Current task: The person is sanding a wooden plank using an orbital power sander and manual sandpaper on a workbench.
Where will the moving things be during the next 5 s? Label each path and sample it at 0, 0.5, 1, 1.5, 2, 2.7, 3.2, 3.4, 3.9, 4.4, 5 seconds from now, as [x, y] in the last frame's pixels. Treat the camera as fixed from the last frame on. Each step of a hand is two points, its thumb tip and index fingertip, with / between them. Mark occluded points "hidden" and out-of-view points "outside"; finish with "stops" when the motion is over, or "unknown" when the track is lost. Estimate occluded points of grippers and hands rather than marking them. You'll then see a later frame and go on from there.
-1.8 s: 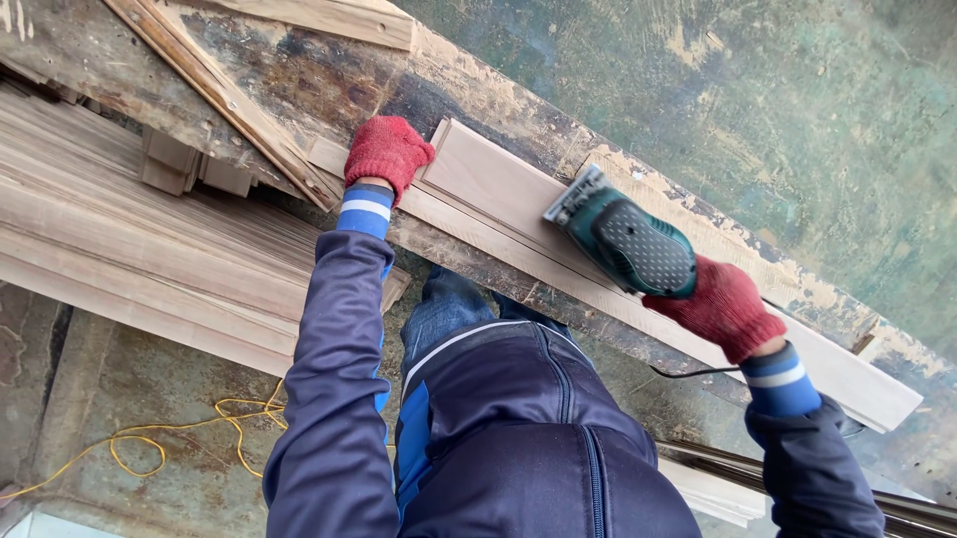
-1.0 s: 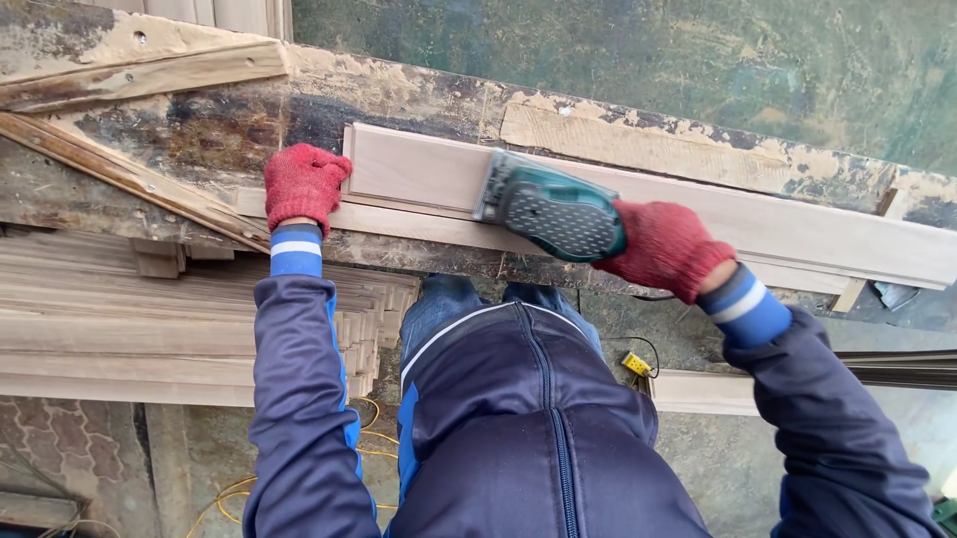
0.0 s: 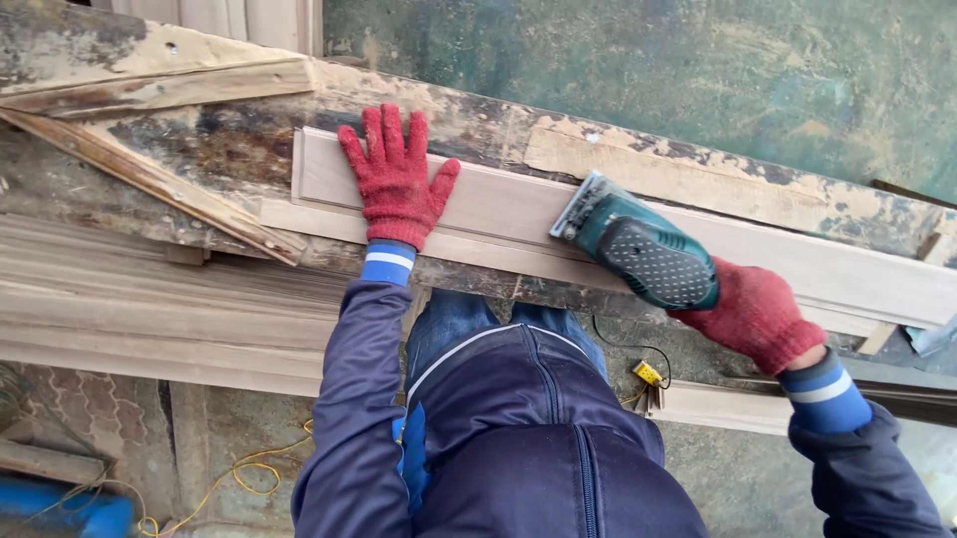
teal orbital power sander: [636, 245] [439, 196] [383, 202] [591, 215] [718, 250] [494, 207] [405, 202] [485, 214] [696, 238] [761, 275] [680, 252]
long pale wooden plank: [621, 232] [545, 221] [514, 224] [520, 213] [518, 222] [508, 220] [526, 222] [526, 220] [506, 203] [509, 203] [515, 203]
left hand: [458, 163]/[419, 110] [293, 114]/[254, 69] [273, 111]/[233, 67] [273, 108]/[227, 61] [255, 109]/[202, 76] [259, 108]/[211, 77] [254, 99]/[205, 65] [252, 97]/[203, 61] [279, 101]/[220, 62] [517, 149]/[476, 110] [520, 145]/[487, 108]
right hand: [672, 313]/[692, 269] [481, 248]/[499, 219] [432, 254]/[451, 226] [617, 286]/[646, 260] [734, 316]/[763, 302] [539, 267]/[553, 219] [450, 259]/[473, 231] [518, 281]/[544, 243] [712, 309]/[737, 284] [787, 339]/[812, 318] [714, 308]/[732, 275]

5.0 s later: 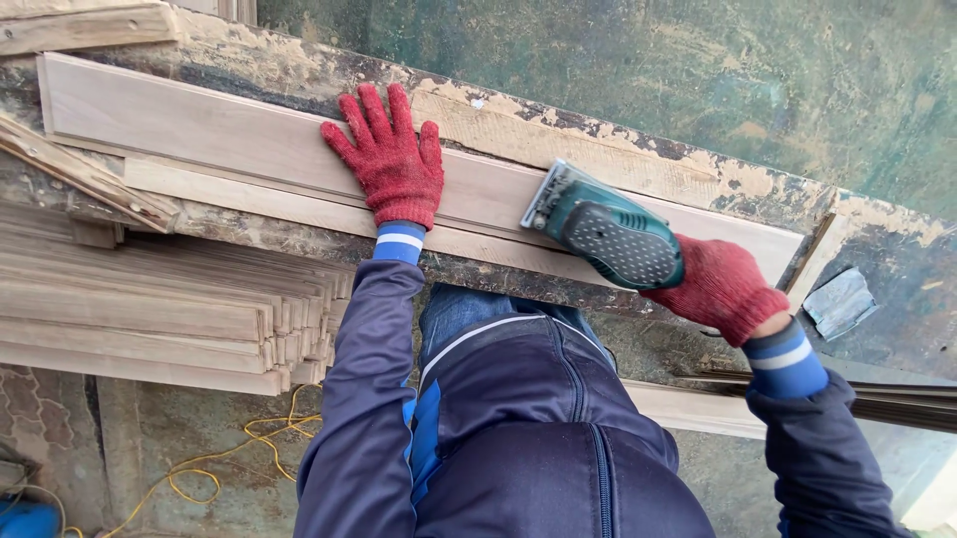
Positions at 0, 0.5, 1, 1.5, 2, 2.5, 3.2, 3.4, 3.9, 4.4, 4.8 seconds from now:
teal orbital power sander: [606, 230] [506, 203] [678, 241] [767, 243] [651, 257] [668, 247] [899, 300] [934, 291] [941, 271] stops
blue-grey sandpaper piece: [839, 303] [839, 303] [839, 303] [839, 303] [839, 303] [839, 303] [839, 303] [839, 303] [839, 303] [866, 266] [651, 185]
long pale wooden plank: [434, 185] [449, 180] [459, 183] [491, 202] [493, 198] [498, 198] [500, 195] [503, 190] [510, 192] [446, 172] [482, 173]
left hand: [433, 124]/[394, 85] [431, 118]/[401, 77] [441, 117]/[414, 71] [512, 152]/[461, 128] [515, 155]/[468, 132] [518, 149]/[469, 127] [518, 145]/[469, 120] [517, 141]/[467, 118] [513, 138]/[467, 117] [497, 135]/[445, 109] [425, 94]/[371, 32]
right hand: [642, 289]/[663, 254] [589, 261]/[600, 241] [761, 313]/[775, 290] [839, 324]/[857, 306] [748, 316]/[760, 296] [770, 315]/[782, 307] [952, 372]/outside outside [877, 317]/[937, 296] [841, 282]/[863, 262] [580, 220]/[634, 182]

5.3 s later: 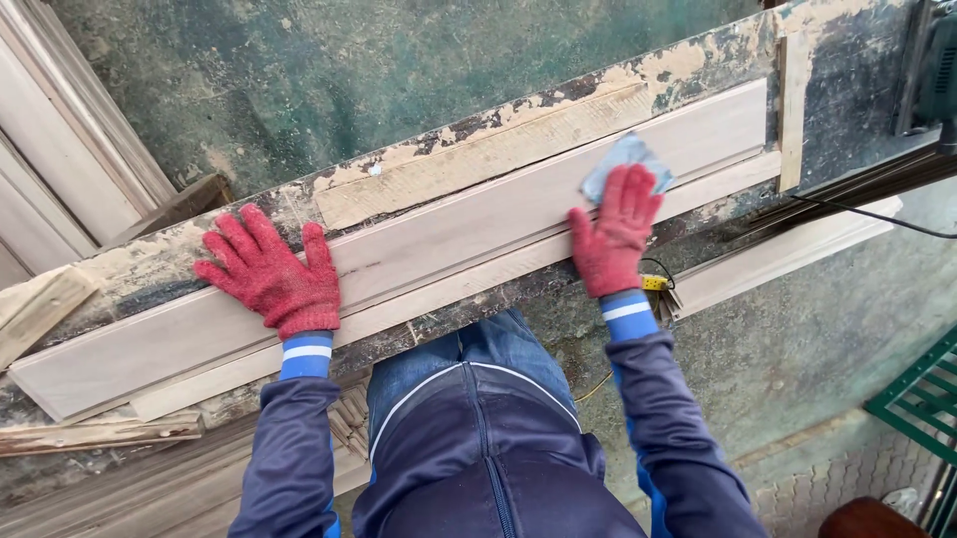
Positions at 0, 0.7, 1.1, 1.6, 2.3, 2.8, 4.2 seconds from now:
blue-grey sandpaper piece: [627, 173] [443, 241] [614, 164] [582, 160] [524, 179] [641, 147] [743, 110]
long pale wooden plank: [411, 251] [409, 245] [405, 239] [399, 241] [385, 239] [381, 237] [374, 225]
left hand: [319, 224]/[248, 204] [311, 214]/[247, 193] [309, 210]/[243, 191] [308, 208]/[246, 189] [306, 204]/[242, 185] [302, 201]/[239, 184] [300, 199]/[242, 181]
right hand: [556, 219]/[599, 171] [442, 297]/[442, 233] [574, 211]/[603, 166] [537, 207]/[557, 161] [498, 234]/[521, 171] [584, 192]/[629, 138] [675, 124]/[722, 111]

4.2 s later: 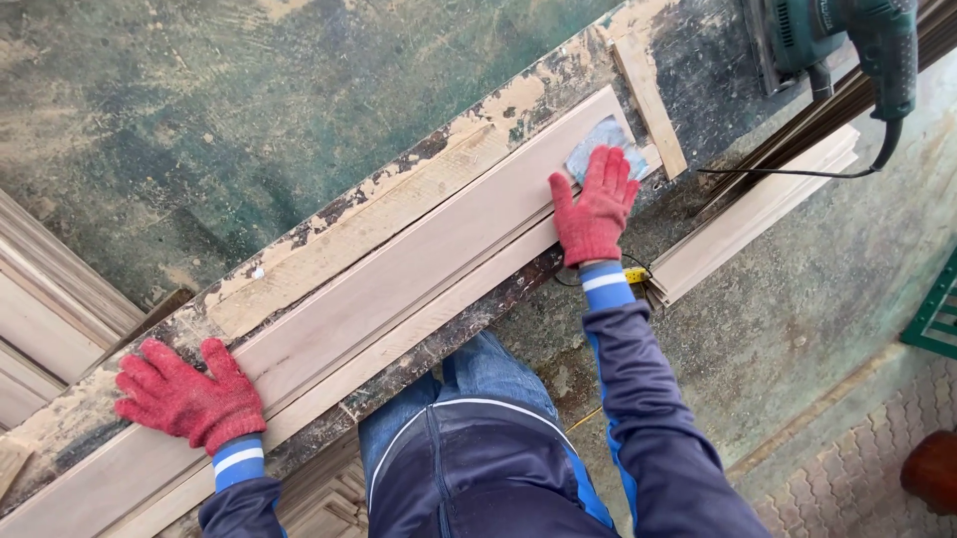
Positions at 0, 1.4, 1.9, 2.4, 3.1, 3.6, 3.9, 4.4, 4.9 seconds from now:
blue-grey sandpaper piece: [604, 154] [618, 133] [629, 120] [626, 122] [624, 126] [608, 130] [621, 107] [508, 199] [556, 172]
right hand: [558, 171]/[607, 142] [563, 153]/[618, 127] [569, 143]/[623, 119] [565, 144]/[619, 120] [566, 148]/[619, 123] [544, 155]/[605, 122] [555, 130]/[611, 100] [470, 255]/[488, 197] [505, 212]/[551, 164]

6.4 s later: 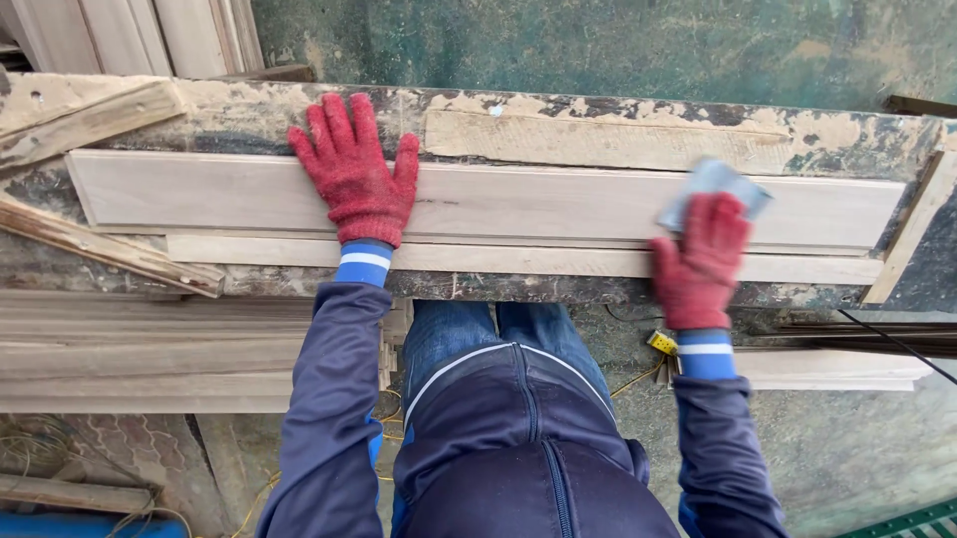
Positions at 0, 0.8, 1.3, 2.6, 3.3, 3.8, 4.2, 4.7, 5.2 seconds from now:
blue-grey sandpaper piece: [715, 199] [610, 224] [282, 185] [414, 205] [472, 177] [631, 215] [363, 248] [146, 233] [255, 220]
long pale wooden plank: [478, 203] [440, 219] [422, 215] [426, 196] stops
left hand: [414, 140]/[360, 97] [176, 151]/[102, 126] [156, 157]/[89, 123] [159, 148]/[91, 117] [139, 148]/[66, 126] [214, 243]/[169, 240] [204, 266]/[172, 261] [200, 271]/[169, 264] [199, 261]/[164, 255]
right hand: [646, 240]/[688, 195] [565, 239]/[600, 209] [276, 254]/[268, 194] [382, 265]/[393, 208] [451, 235]/[451, 182] [616, 237]/[636, 182] [365, 279]/[350, 225] [162, 259]/[130, 221] [257, 249]/[244, 192]

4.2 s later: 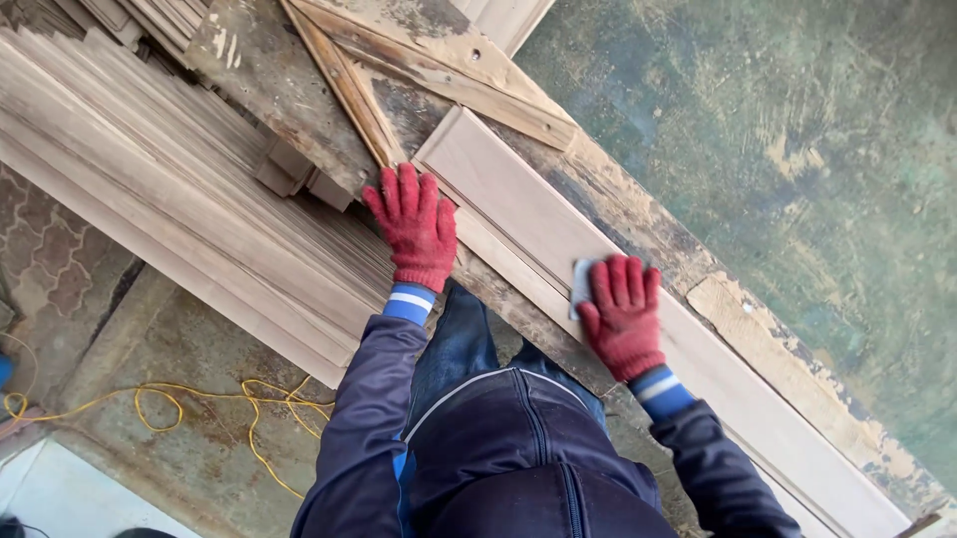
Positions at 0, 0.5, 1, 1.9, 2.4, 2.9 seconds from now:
blue-grey sandpaper piece: [595, 287] [459, 147] [556, 212] [464, 132] [466, 124] [542, 195]
left hand: [453, 199]/[433, 175] [452, 201]/[435, 177] [461, 195]/[444, 170] [454, 184]/[440, 158] stops
right hand: [575, 309]/[597, 263] [449, 175]/[450, 126] [539, 233]/[560, 184] [449, 166]/[457, 115] [451, 161]/[462, 108] [521, 215]/[539, 169]

